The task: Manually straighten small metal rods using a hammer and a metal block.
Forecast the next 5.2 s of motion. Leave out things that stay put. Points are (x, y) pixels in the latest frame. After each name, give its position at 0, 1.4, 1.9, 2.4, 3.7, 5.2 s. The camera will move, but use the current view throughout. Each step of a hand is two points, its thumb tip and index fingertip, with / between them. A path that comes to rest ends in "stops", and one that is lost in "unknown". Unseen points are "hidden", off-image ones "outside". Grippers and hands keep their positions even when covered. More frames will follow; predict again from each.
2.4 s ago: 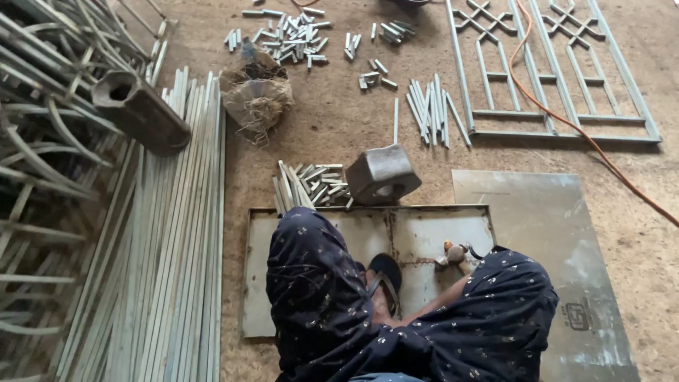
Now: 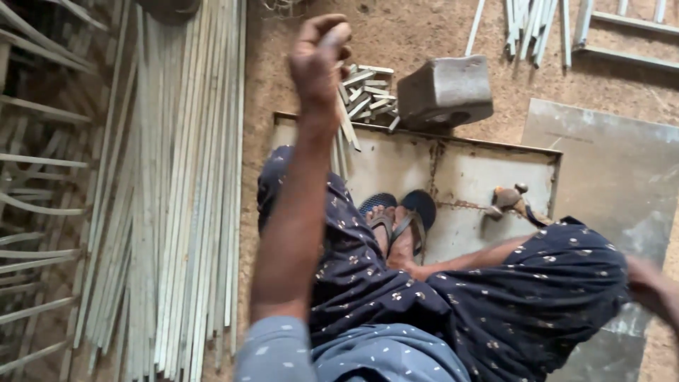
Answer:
ball-peen hammer with wooden handle: (522, 209) (494, 265) (504, 273) outside (596, 72) (494, 261)
short square metal rod: hidden (383, 106) (446, 124) (446, 123) (446, 126) (451, 114)
left hand: (342, 34)/(341, 26) (394, 127)/(394, 114) (436, 145)/(436, 150) (438, 146)/(436, 156) (439, 145)/(434, 160) (444, 140)/(444, 130)
right hand: (626, 272)/(612, 253) (497, 247)/(495, 247) (492, 247)/(500, 246) (586, 120)/(635, 112) (532, 135)/(562, 123) (473, 249)/(478, 248)

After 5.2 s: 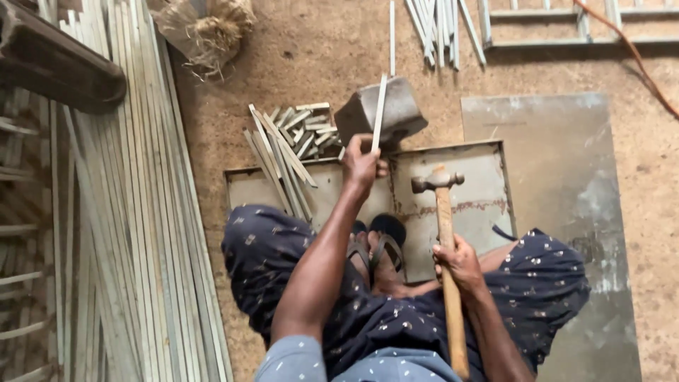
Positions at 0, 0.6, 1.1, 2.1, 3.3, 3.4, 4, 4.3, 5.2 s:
ball-peen hammer with wooden handle: (448, 255) (442, 277) (443, 273) (441, 254) stops
heavy metal anvil block: (381, 114) (381, 114) (381, 114) (382, 107) (377, 100) (377, 105) (377, 112) (377, 116) (363, 107)
short square metal rod: (379, 122) (383, 119) (378, 106) stops
left hand: (377, 149)/(374, 140) (371, 147)/(368, 147) (363, 137)/(363, 134) (373, 81)/(368, 100) (364, 81)/(364, 90) (362, 82)/(362, 91) (358, 92)/(363, 104) (360, 98)/(363, 111) (343, 119)/(349, 122)
right hand: (433, 243)/(438, 240) (434, 255)/(436, 257) (436, 246)/(442, 241) (405, 84)/(408, 87) (392, 80)/(392, 71) (391, 78)/(389, 71) (392, 71)/(396, 73) (393, 68)/(397, 75) (360, 67)/(370, 67)

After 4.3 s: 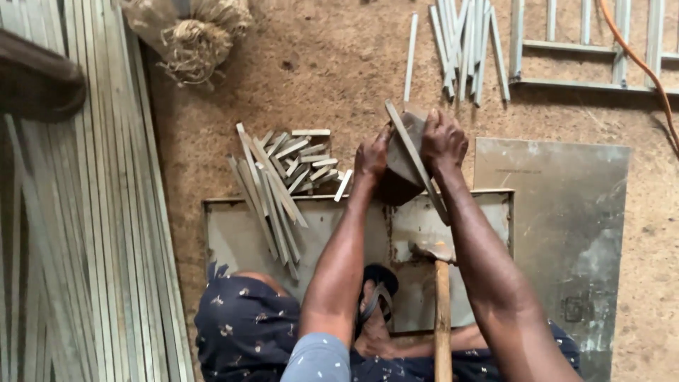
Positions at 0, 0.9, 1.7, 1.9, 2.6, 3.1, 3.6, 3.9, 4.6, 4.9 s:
ball-peen hammer with wooden handle: (442, 310) (442, 310) (442, 310) (442, 310) (442, 310) (442, 310) (442, 310) (428, 318) (421, 305) (425, 306)
heavy metal anvil block: (402, 157) (389, 152) (391, 152) (392, 152) (391, 152) (399, 174) stops
short square metal rod: (417, 162) (417, 162) (417, 162) (417, 162) (390, 164) (417, 201) (395, 250) (396, 239) (414, 215) (423, 212)
left hand: (386, 133)/(386, 143) (361, 156)/(368, 158) (360, 140)/(363, 152) (362, 144)/(367, 157) (361, 156)/(366, 152) (374, 189)/(361, 179) (397, 259)/(389, 247) (393, 246)/(395, 240) (403, 241)/(404, 234) (410, 220)/(425, 217)
right hand: (435, 109)/(436, 113) (398, 113)/(408, 108) (415, 110)/(417, 128) (414, 109)/(420, 129) (407, 158)/(429, 137) (417, 240)/(417, 246) (388, 293)/(384, 279) (428, 315)/(435, 304) (424, 322)/(423, 320) (426, 320)/(424, 316)

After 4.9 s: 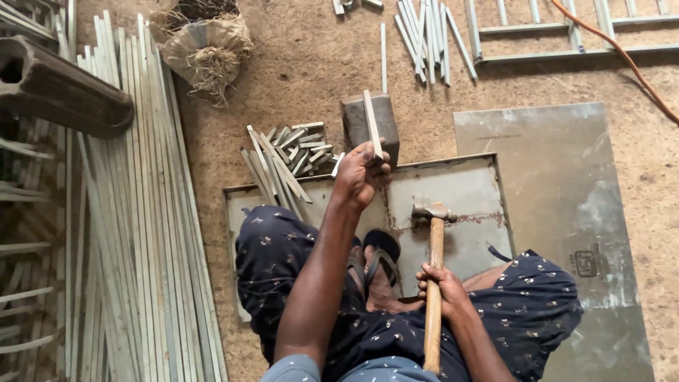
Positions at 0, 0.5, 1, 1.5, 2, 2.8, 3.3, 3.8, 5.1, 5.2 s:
ball-peen hammer with wooden handle: (435, 278) (437, 278) (436, 269) (457, 117) (462, 207) (436, 284) (441, 284) (491, 230) (509, 160) (539, 136)
short square metal rod: (372, 125) (371, 125) (369, 138) (368, 135) (377, 145) (387, 77) (372, 117) stops
left hand: (370, 143)/(383, 142) (366, 140)/(380, 137) (371, 164)/(370, 171) (373, 164)/(371, 173) (378, 175)/(370, 170) (392, 121)/(394, 118) (387, 114)/(382, 107) (392, 116)/(384, 108) (392, 114)/(385, 110) (388, 111)/(381, 104)
right hand: (426, 265)/(425, 265) (425, 262)/(424, 262) (418, 260)/(424, 254) (426, 171)/(446, 163) (442, 224)/(450, 214) (426, 273)/(429, 273) (426, 253)/(428, 255) (457, 239)/(468, 206) (459, 189)/(479, 137) (474, 181)/(506, 127)

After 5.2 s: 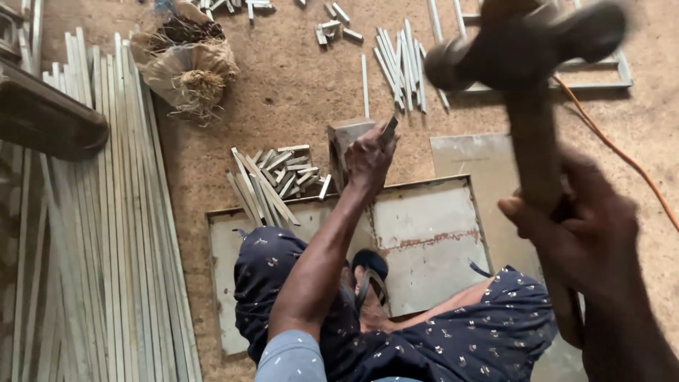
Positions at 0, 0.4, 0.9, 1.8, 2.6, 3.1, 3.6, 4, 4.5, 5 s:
ball-peen hammer with wooden handle: (536, 159) (494, 193) (473, 209) (438, 308) (438, 215) (449, 314) (434, 311) (439, 313) (437, 312) (456, 301)
short square metal rod: (383, 136) (389, 140) (381, 142) (354, 167) (355, 166) (366, 140) (369, 149) (369, 140) (373, 140) (371, 153)
left hand: (397, 135)/(390, 127) (399, 136)/(390, 128) (392, 131)/(388, 137) (343, 184)/(339, 180) (329, 174)/(332, 173) (363, 168)/(357, 149) (366, 176)/(366, 179) (364, 148)/(377, 152) (370, 153)/(382, 159) (376, 177)/(376, 182)
right hand: (502, 204)/(528, 155) (475, 213)/(486, 166) (460, 229)/(468, 196) (430, 269)/(430, 271) (426, 202)/(433, 184) (433, 277)/(434, 277) (422, 276)/(424, 281) (427, 277)/(428, 280) (426, 278)/(426, 282) (439, 293)/(440, 273)

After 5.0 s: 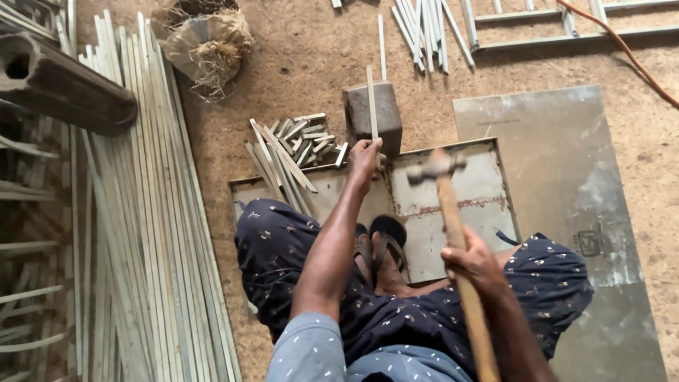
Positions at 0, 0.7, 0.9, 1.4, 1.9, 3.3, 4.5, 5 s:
ball-peen hammer with wooden handle: (462, 260) (454, 99) (463, 59) (457, 232) (455, 272) (549, 59) (477, 234) (455, 188)
short square metal rod: (373, 117) (375, 124) (374, 134) (372, 137) (377, 73) (377, 145) stops
left hand: (380, 141)/(380, 147) (378, 153)/(381, 168) (379, 164)/(382, 180) (371, 166)/(366, 167) (392, 74)/(390, 64) (375, 164)/(379, 175) (350, 146)/(347, 146) (356, 162)/(343, 167)
right hand: (443, 253)/(446, 233) (441, 131)/(452, 112) (439, 106)/(456, 94) (439, 225)/(442, 219) (443, 257)/(446, 259) (485, 132)/(508, 112) (462, 245)/(466, 237) (448, 197)/(457, 182)

